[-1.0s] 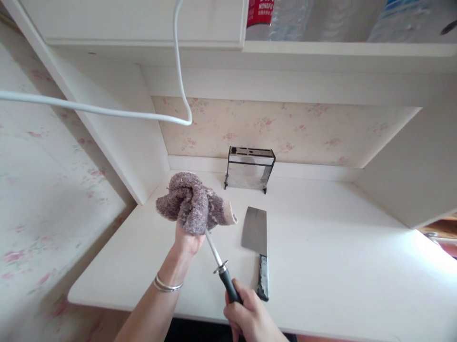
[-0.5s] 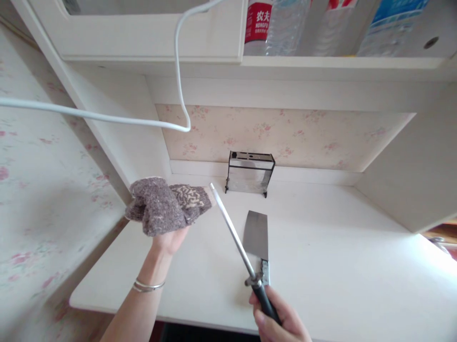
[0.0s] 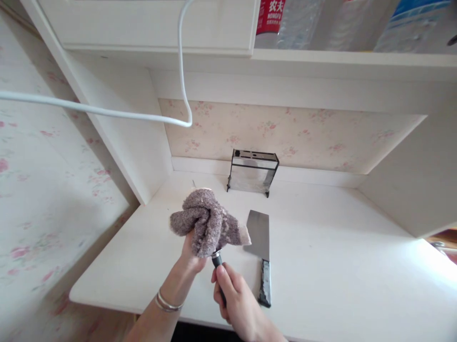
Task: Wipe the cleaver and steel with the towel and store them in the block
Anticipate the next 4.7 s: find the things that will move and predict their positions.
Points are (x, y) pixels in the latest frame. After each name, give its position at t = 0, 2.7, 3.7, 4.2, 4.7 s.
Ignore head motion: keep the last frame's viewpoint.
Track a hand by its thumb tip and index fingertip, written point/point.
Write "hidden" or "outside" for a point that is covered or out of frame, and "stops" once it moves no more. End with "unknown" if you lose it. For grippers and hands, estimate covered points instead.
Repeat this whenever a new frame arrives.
gray-brown patterned towel: (207, 222) hidden hidden (259, 276) (390, 251)
black-handled honing steel: (215, 252) (238, 243) (230, 251) stops
right hand: (219, 264)/(213, 285) (234, 269)/(228, 262) (239, 268)/(231, 265) (286, 265)/(271, 250) (373, 239)/(375, 216)

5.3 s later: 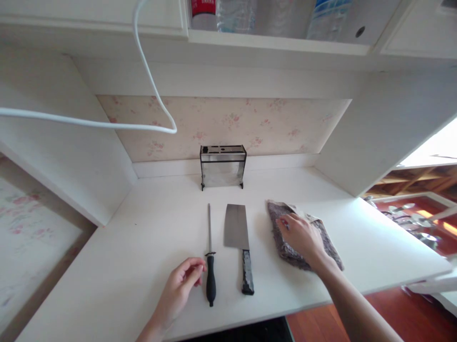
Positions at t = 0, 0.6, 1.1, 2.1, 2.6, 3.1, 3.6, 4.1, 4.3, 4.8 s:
steel cleaver: (240, 243) (240, 243) (240, 243) (246, 165) (249, 125) (242, 124) (234, 143) (239, 146) (239, 143) (238, 147)
left hand: (203, 266)/(207, 266) (205, 268)/(209, 268) (207, 270)/(211, 269) (200, 266)/(205, 266) (200, 264)/(205, 264) (199, 265)/(205, 265) (201, 264)/(206, 266) (203, 262)/(208, 267) (204, 265)/(209, 267) (208, 279)/(217, 282)
right hand: (281, 220)/(280, 221) (278, 216)/(281, 208) (271, 252)/(264, 241) unknown

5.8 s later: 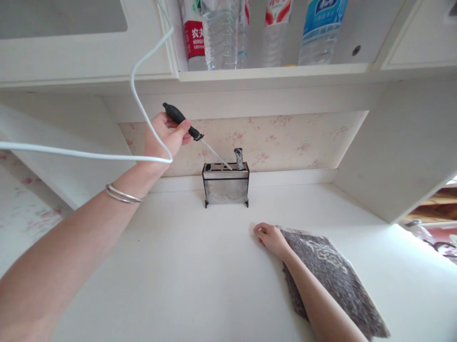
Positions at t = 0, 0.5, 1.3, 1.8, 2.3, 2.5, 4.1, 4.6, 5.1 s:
black-handled honing steel: (199, 137) (208, 135) (219, 133) (225, 162) (225, 164) (225, 164) (250, 162) (282, 164) (285, 167)
steel cleaver: (240, 165) (240, 165) (240, 165) (240, 165) (240, 165) (240, 165) (269, 159) (302, 162) (306, 165)
metal knife block with black frame: (226, 184) (226, 184) (226, 184) (226, 184) (226, 184) (226, 184) (250, 180) (282, 183) (283, 184)
right hand: (257, 231)/(254, 233) (257, 232)/(254, 233) (257, 232)/(254, 234) (257, 231)/(255, 234) (257, 231)/(254, 234) (257, 231)/(255, 234) (271, 179)/(268, 170) unknown

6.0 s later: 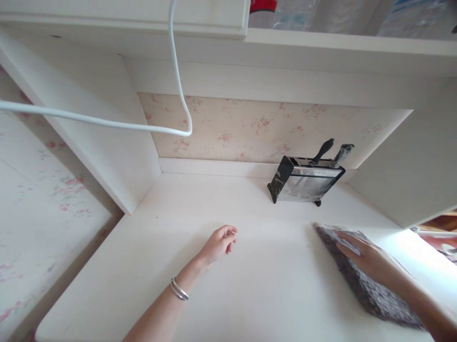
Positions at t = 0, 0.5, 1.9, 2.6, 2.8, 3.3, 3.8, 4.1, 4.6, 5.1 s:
left hand: (235, 234)/(237, 233) (225, 223)/(231, 232) (228, 227)/(231, 236) stops
right hand: (336, 245)/(332, 235) (223, 233)/(218, 235) (227, 242)/(224, 245) (226, 242)/(224, 244) stops

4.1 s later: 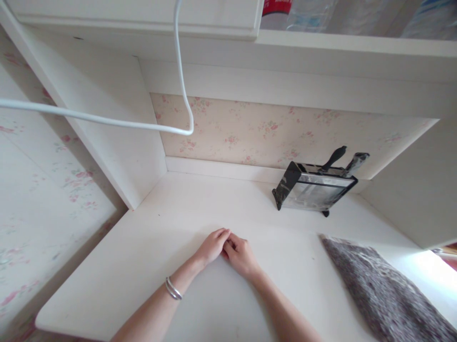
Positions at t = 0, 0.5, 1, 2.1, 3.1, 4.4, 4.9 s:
black-handled honing steel: (325, 168) (325, 168) (325, 168) (325, 168) (325, 168) (313, 170) (264, 156)
steel cleaver: (351, 169) (351, 169) (351, 169) (351, 169) (351, 169) (339, 174) (285, 157)
metal knife block with black frame: (313, 188) (313, 188) (313, 188) (313, 188) (313, 188) (304, 192) (259, 175)
left hand: (230, 230)/(234, 239) (231, 230)/(233, 239) (230, 230)/(233, 239) (230, 230)/(233, 239) (233, 236)/(236, 241) (291, 186)/(292, 177) (243, 173)/(241, 163)
right hand: (225, 242)/(223, 247) (226, 242)/(223, 248) (226, 242)/(223, 247) (226, 243)/(223, 247) (232, 249)/(228, 254) (338, 181)/(336, 182) unknown

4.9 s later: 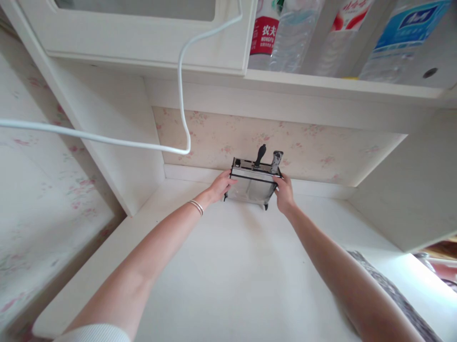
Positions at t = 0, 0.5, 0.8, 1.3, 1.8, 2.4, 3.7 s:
black-handled honing steel: (256, 166) (240, 163) (241, 163) (243, 158) (243, 144) (243, 130) (168, 228)
steel cleaver: (275, 167) (256, 164) stops
metal knife block with black frame: (252, 183) (238, 181) stops
left hand: (238, 182)/(236, 172) (222, 177)/(222, 171) (219, 168)/(219, 168) (249, 158)/(243, 154) (250, 134)/(246, 129) (250, 111)/(245, 110) (156, 265)/(171, 264)

